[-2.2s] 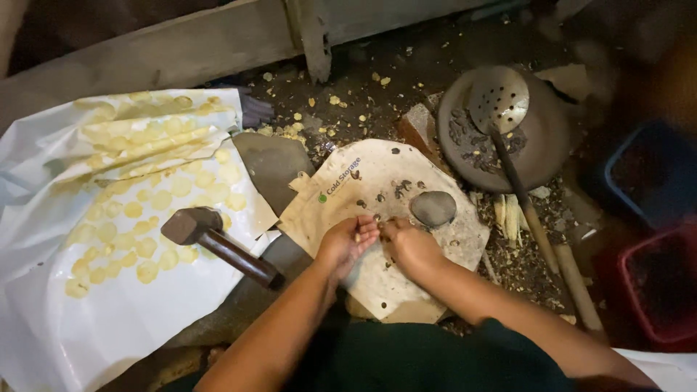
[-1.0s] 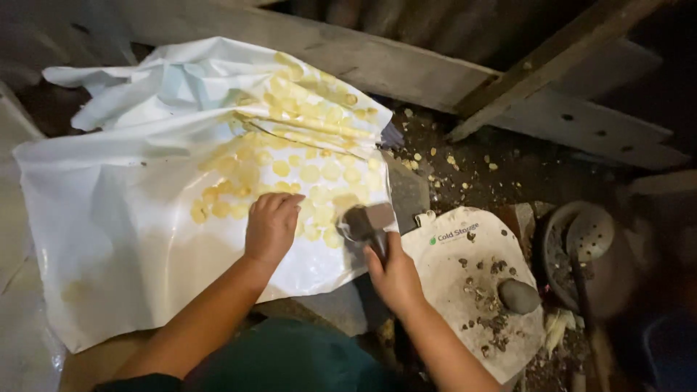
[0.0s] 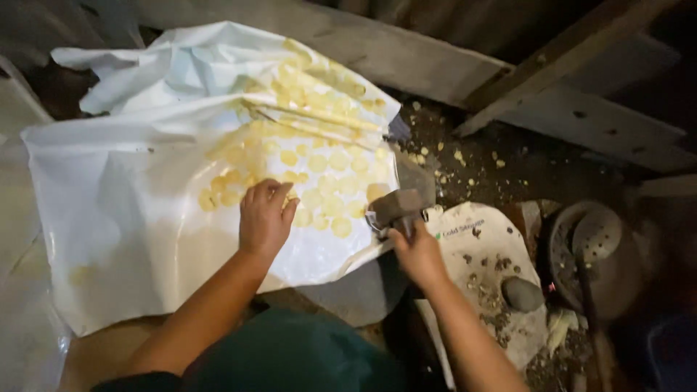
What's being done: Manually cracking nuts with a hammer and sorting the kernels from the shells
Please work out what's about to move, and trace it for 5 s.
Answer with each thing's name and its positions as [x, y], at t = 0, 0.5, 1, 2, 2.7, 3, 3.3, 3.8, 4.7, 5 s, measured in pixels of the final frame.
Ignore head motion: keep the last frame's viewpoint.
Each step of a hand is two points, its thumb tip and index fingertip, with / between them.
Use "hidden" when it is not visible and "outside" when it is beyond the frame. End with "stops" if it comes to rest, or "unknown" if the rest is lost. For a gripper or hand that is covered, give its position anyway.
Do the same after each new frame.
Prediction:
dark metal hammer: [401, 216] [400, 221] [375, 247] [385, 238] [365, 256] [369, 253] [368, 240] [415, 248] [348, 256] [351, 236]
left hand: [298, 207]/[293, 194] [336, 225]/[338, 223] [307, 213]/[306, 192] [336, 245]/[334, 243] [274, 215]/[271, 199] [275, 214]/[276, 202] [277, 217]/[285, 209] [318, 252]/[324, 225] [234, 222]/[233, 210] [234, 220]/[229, 218]
right hand: [391, 239]/[408, 234] [390, 241]/[406, 236] [369, 267]/[389, 259] [379, 260]/[395, 256] [359, 273]/[378, 254] [358, 273]/[376, 273] [360, 260]/[379, 256] [388, 271]/[392, 278] [341, 277]/[365, 250] [341, 261]/[364, 255]

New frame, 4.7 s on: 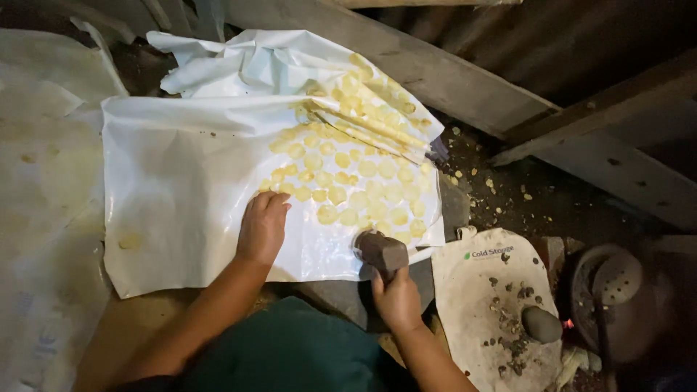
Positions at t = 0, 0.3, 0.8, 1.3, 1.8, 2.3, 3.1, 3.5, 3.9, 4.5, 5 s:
dark metal hammer: [384, 257] [393, 238] [412, 231] [366, 237] [359, 233] [375, 240] [433, 240] stops
long-handled perforated skimmer: [602, 311] [602, 311] [602, 311] [602, 311] [602, 311] [602, 311] [602, 311] [599, 327] [666, 366] [651, 359] [633, 363]
left hand: [285, 207]/[287, 195] [286, 206]/[282, 202] [345, 238]/[353, 213] [321, 206]/[319, 176] [330, 212]/[332, 183] [330, 213]/[332, 183] [313, 304]/[337, 309] [332, 341]/[354, 316] [458, 312]/[466, 305] [505, 341]/[513, 336] [510, 342]/[513, 335]
right hand: [376, 276]/[401, 254] [382, 259]/[403, 258] [396, 256]/[414, 261] [360, 255]/[377, 246] [356, 255]/[375, 248] [370, 260]/[389, 251] [491, 295]/[505, 294] [591, 376]/[592, 381] outside outside outside

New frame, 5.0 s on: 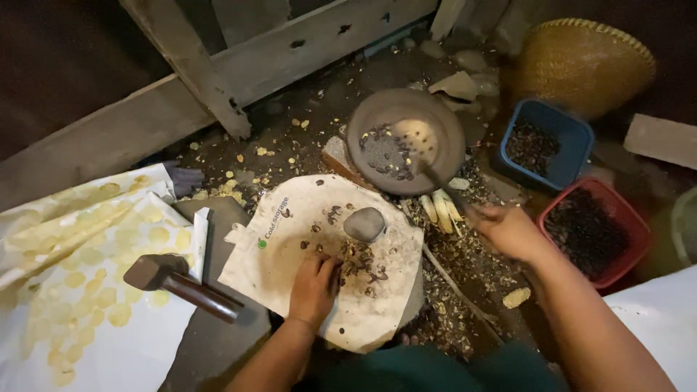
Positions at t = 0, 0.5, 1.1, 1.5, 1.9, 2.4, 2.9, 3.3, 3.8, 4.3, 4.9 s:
round grey stone: [364, 224] [364, 224] [360, 226] [380, 216] [486, 194] [396, 246] [359, 292] stops
long-handled perforated skimmer: [433, 176] [443, 163] [432, 171] [432, 171] [432, 171] [432, 171] [432, 171] [426, 167] [439, 173] [442, 171] [425, 178]
cream Cold Storage cloth bag: [329, 257] [337, 259] [330, 260] [340, 260] [387, 224] [359, 250] [325, 261] stops
left hand: [341, 267]/[338, 260] [253, 246]/[244, 233] [253, 265]/[233, 257] [287, 240]/[278, 227] [373, 188]/[370, 158] [295, 231]/[294, 195] [310, 270]/[310, 261] [323, 258]/[321, 255] [329, 261]/[325, 261] stops
right hand: [470, 220]/[469, 208] [469, 241]/[466, 208] [379, 235]/[369, 215] [377, 233]/[374, 201] [471, 209]/[492, 159] [388, 276]/[380, 234] [385, 246]/[381, 226] [423, 208]/[437, 202] [466, 247]/[474, 215] [463, 233]/[468, 201] [463, 236]/[461, 216]

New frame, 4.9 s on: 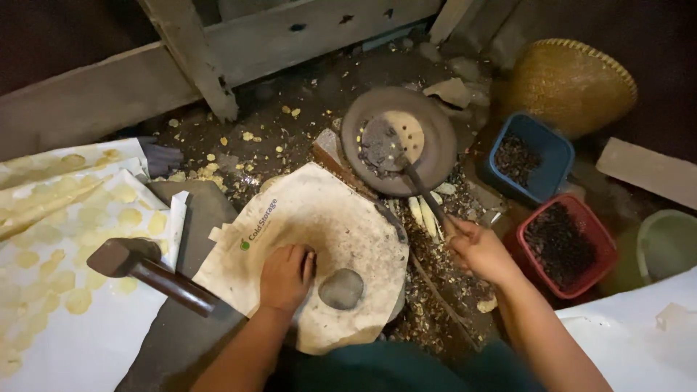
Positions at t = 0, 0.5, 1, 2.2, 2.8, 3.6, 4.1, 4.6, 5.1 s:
round grey stone: [341, 289] [341, 289] [341, 289] [341, 289] [341, 289] [341, 289] [341, 291] [376, 255] [367, 243]
long-handled perforated skimmer: [417, 180] [438, 171] [416, 183] [424, 184] [417, 187] [408, 197] [416, 163] stops
left hand: [314, 254]/[309, 253] [314, 254]/[308, 253] [312, 254]/[308, 252] [311, 255]/[308, 255] [315, 257]/[309, 254] [327, 261]/[315, 239] [311, 267]/[305, 253] [334, 272]/[329, 262] [333, 259]/[329, 258]
right hand: [450, 241]/[449, 220] [458, 240]/[465, 219] [460, 241]/[457, 220] [467, 230]/[467, 215] [466, 240]/[464, 221] [467, 265]/[469, 240] [360, 298]/[341, 270] [368, 270]/[369, 245] [357, 257]/[360, 232]

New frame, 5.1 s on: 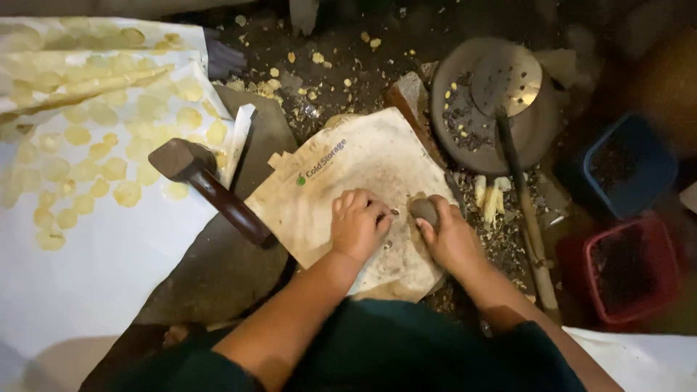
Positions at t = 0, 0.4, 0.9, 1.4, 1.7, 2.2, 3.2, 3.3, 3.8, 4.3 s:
round grey stone: [425, 212] [408, 211] [405, 223] [402, 230] [401, 224] [398, 226] [373, 211] [375, 208] [364, 193] [357, 199]
left hand: [388, 220]/[384, 218] [370, 222]/[374, 211] [375, 236]/[375, 221] [358, 222]/[359, 214] [366, 226]/[363, 218] [366, 227]/[364, 217] [351, 213]/[349, 204] [349, 218]/[344, 198] [346, 231]/[340, 197] [339, 233]/[337, 200]
right hand: [417, 225]/[426, 201] [400, 222]/[410, 195] [401, 229]/[413, 209] [395, 238]/[406, 215] [394, 234]/[406, 213] [391, 239]/[402, 217] [371, 228]/[378, 203] [373, 224]/[379, 199] [363, 212]/[370, 188] [359, 216]/[363, 194]

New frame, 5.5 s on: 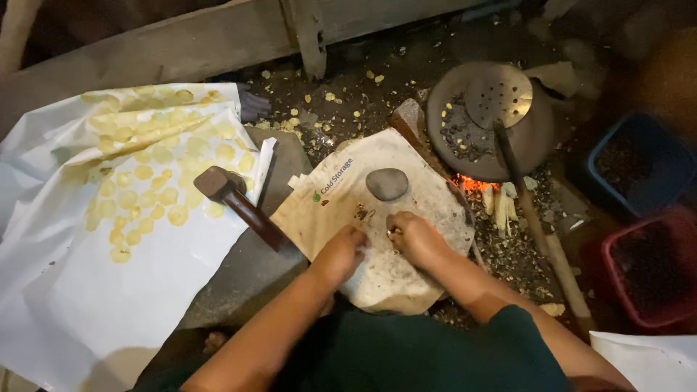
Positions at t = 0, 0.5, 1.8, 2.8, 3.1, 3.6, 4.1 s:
dark metal hammer: [236, 203] [236, 203] [236, 203] [236, 203] [236, 203] [236, 203] [225, 183]
left hand: [364, 252]/[368, 243] [380, 236]/[381, 232] [369, 226]/[381, 229] [370, 226]/[382, 231] [369, 226]/[378, 231] [341, 185]/[350, 187] [188, 227]/[194, 223]
right hand: [392, 237]/[389, 231] [403, 235]/[401, 234] [431, 227]/[433, 225] [408, 225]/[409, 228] [412, 205]/[414, 197] [426, 231]/[417, 212] [232, 207]/[251, 190]

